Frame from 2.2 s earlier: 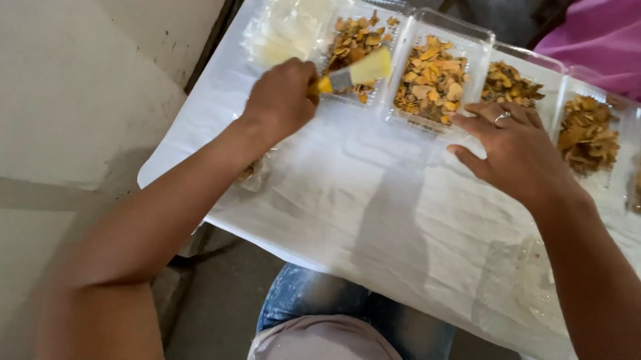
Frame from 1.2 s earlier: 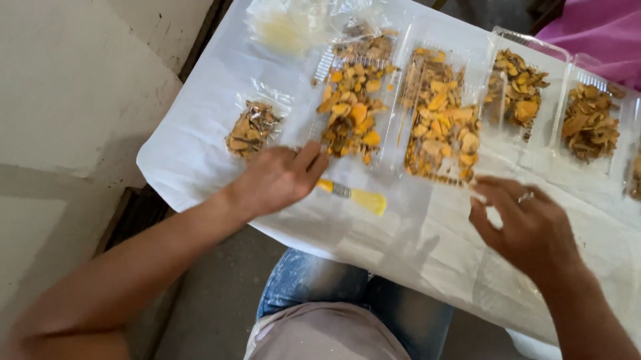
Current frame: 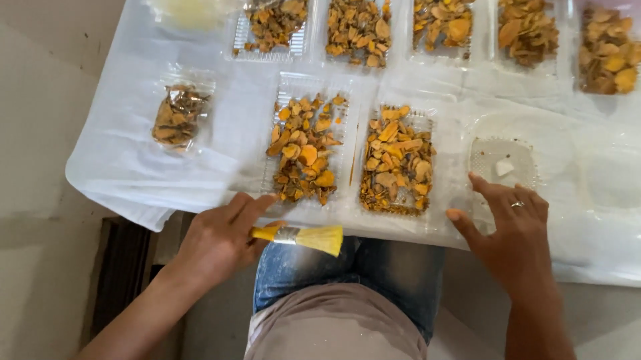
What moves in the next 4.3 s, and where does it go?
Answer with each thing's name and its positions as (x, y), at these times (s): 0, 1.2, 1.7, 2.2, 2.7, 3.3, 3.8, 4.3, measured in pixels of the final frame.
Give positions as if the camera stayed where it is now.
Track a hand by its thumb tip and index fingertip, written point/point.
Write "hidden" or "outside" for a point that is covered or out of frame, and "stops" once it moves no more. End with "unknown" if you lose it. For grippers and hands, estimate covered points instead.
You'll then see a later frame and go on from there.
yellow brush with black handle tip: (280, 234) (351, 171) (387, 179) (326, 171) (341, 194) (330, 182) (311, 187) (362, 198)
thin curved turmeric slice: hidden (421, 125) (444, 132) (462, 145) (482, 158) stops
small brown turmeric piece: hidden hidden hidden hidden (411, 158) (498, 162) (480, 187) (480, 187)
left hand: (262, 231)/(273, 198) (356, 188)/(346, 165) (392, 196)/(386, 181) (323, 188)/(318, 170) (317, 231)/(326, 210) (331, 205)/(325, 187) (306, 198)/(303, 184) (364, 221)/(354, 206)
right hand: (451, 214)/(473, 179) (426, 139)/(430, 123) (451, 138)/(456, 129) (458, 159)/(440, 149) (415, 160)/(414, 159) (498, 167)/(501, 157) (389, 165)/(392, 152) (424, 156)/(418, 148)

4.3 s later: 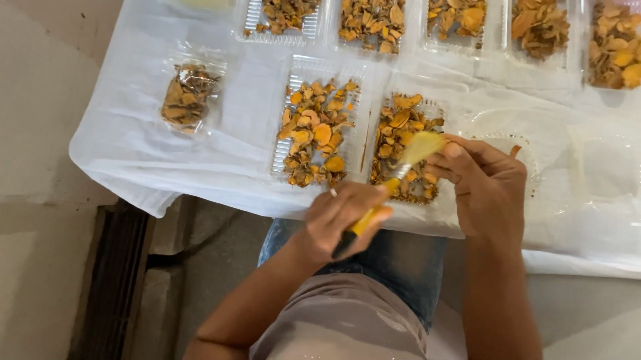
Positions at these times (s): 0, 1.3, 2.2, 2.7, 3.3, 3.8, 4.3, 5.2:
yellow brush with black handle tip: (386, 191) (345, 180) (352, 175) (349, 185) (357, 183) (345, 167) (345, 173) (389, 194)
small bright orange turmeric slice: (437, 143) (415, 150) (485, 164) (525, 173) stops
round orange turmeric slice: hidden hidden hidden hidden (437, 151) (524, 170) hidden hidden
left hand: (387, 215)/(378, 199) (348, 194)/(336, 179) (354, 188)/(348, 176) (356, 194)/(348, 180) (366, 190)/(363, 180) (348, 177)/(345, 166) (346, 185)/(341, 171) (391, 201)/(391, 195)
right hand: (447, 150)/(440, 143) (425, 153)/(425, 116) (511, 172)/(512, 159) (429, 170)/(438, 151) (445, 163)/(441, 136) (513, 170)/(529, 149) (424, 161)/(419, 148) (452, 163)/(461, 127)

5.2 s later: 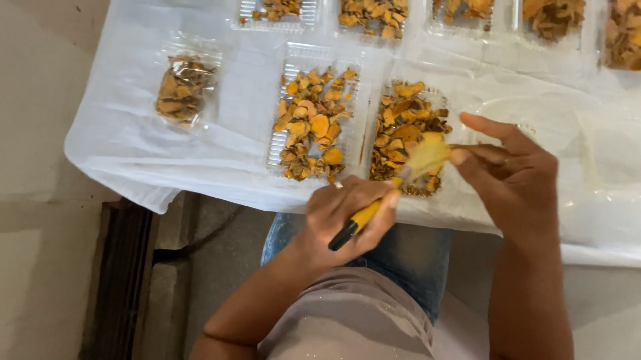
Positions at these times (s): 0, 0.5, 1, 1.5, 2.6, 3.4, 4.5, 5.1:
yellow brush with black handle tip: (389, 190) (361, 180) (384, 178) (371, 184) (381, 190) (345, 184) (354, 187) (380, 191)
oval orange turmeric slice: hidden (433, 138) (440, 142) (487, 136) hidden hidden (524, 186) (524, 186)
left hand: (391, 198)/(391, 191) (366, 193)/(359, 181) (375, 207)/(374, 186) (375, 196)/(378, 184) (387, 206)/(380, 195) (349, 195)/(342, 182) (361, 196)/(351, 187) (383, 205)/(378, 193)
right hand: (456, 156)/(466, 118) (457, 154)/(459, 138) (446, 139)/(444, 137) (503, 143)/(503, 138) (434, 147)/(440, 140) (500, 153)/(503, 143) (423, 153)/(431, 129) (426, 155)/(432, 137)

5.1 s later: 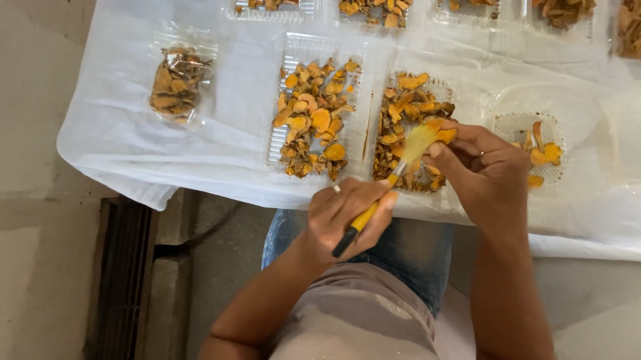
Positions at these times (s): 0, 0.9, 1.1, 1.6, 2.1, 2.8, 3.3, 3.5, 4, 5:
yellow brush with black handle tip: (385, 188) (336, 167) (330, 168) (333, 179) (368, 196) (371, 196) (345, 176) (342, 175) (338, 177) (338, 178)
orange turmeric slice: (443, 132) (535, 152) hidden hidden hidden hidden hidden hidden hidden hidden
pale orange turmeric slice: hidden hidden hidden (397, 147) (429, 133) (441, 133) (523, 151) stops
left hand: (388, 203)/(383, 191) (342, 181)/(333, 166) (338, 184)/(330, 165) (339, 192)/(329, 176) (373, 208)/(371, 199) (375, 206)/(372, 189) (347, 188)/(341, 173) (344, 188)/(338, 174) stops
right hand: (431, 150)/(437, 130) (561, 167)/(547, 135) (491, 152)/(489, 134) (414, 157)/(405, 141) (437, 145)/(457, 123) (451, 147)/(468, 124) (530, 153)/(529, 142) (423, 173)/(423, 158) (408, 177)/(411, 173) (404, 163)/(401, 150)

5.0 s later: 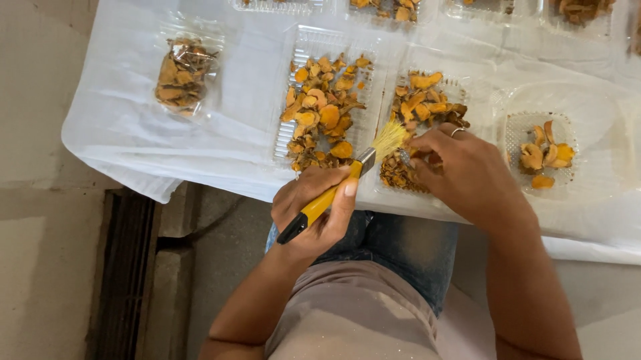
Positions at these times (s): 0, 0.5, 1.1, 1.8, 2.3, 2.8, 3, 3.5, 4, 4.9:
yellow brush with black handle tip: (348, 177) (395, 187) (365, 181) (370, 182) (360, 184) (385, 190) (356, 179) (356, 182) (413, 190) (369, 178)
dried turmeric slice: (409, 149) (448, 138) (572, 153) hidden hidden hidden hidden hidden hidden hidden
dried turmeric slice: hidden hidden hidden hidden (437, 142) (454, 140) (551, 149) hidden hidden hidden
left hand: (351, 187)/(344, 173) (392, 207)/(386, 195) (370, 191)/(364, 178) (376, 190)/(368, 178) (362, 195)/(358, 180) (381, 207)/(376, 193) (359, 193)/(360, 188) (360, 194)/(352, 179) (416, 201)/(414, 191) (376, 191)/(369, 177)
right hand: (413, 163)/(411, 150) (439, 148)/(457, 137) (596, 159)/(581, 146) (434, 167)/(439, 167) (438, 156)/(439, 147) (444, 149)/(465, 146) (549, 147)/(565, 147) (438, 151)/(451, 140) (448, 147)/(447, 143) (503, 128)/(505, 119)

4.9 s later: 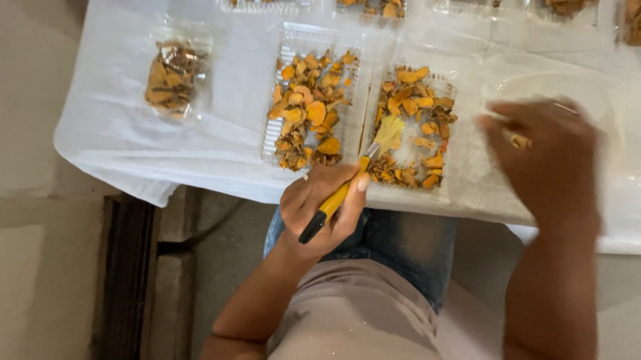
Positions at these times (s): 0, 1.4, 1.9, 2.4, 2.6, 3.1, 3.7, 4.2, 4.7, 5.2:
yellow brush with black handle tip: (356, 172) (340, 163) (352, 162) (374, 173) (381, 174) (348, 155) (345, 166) (365, 180) (358, 171) (354, 170)
dried turmeric slice: hidden hidden (434, 121) (444, 128) (453, 137) (531, 147) hidden hidden hidden hidden
dried turmeric slice: hidden hidden hidden hidden hidden hidden (416, 138) (430, 127) (564, 140) (566, 133)
left hand: (363, 184)/(356, 171) (343, 173)/(341, 159) (353, 175)/(349, 158) (378, 186)/(374, 171) (380, 184)/(372, 170) (349, 165)/(347, 154) (348, 176)/(344, 165) (370, 196)/(363, 183) (365, 182)/(359, 172) (360, 179)/(353, 169)
right hand: (491, 120)/(493, 111) (529, 143)/(537, 129) (446, 124)/(440, 116) (453, 133)/(452, 122) (447, 145)/(442, 132) (534, 154)/(549, 143) (426, 150)/(423, 143) (430, 138)/(438, 120) (564, 148)/(571, 138) (425, 160)/(444, 175)

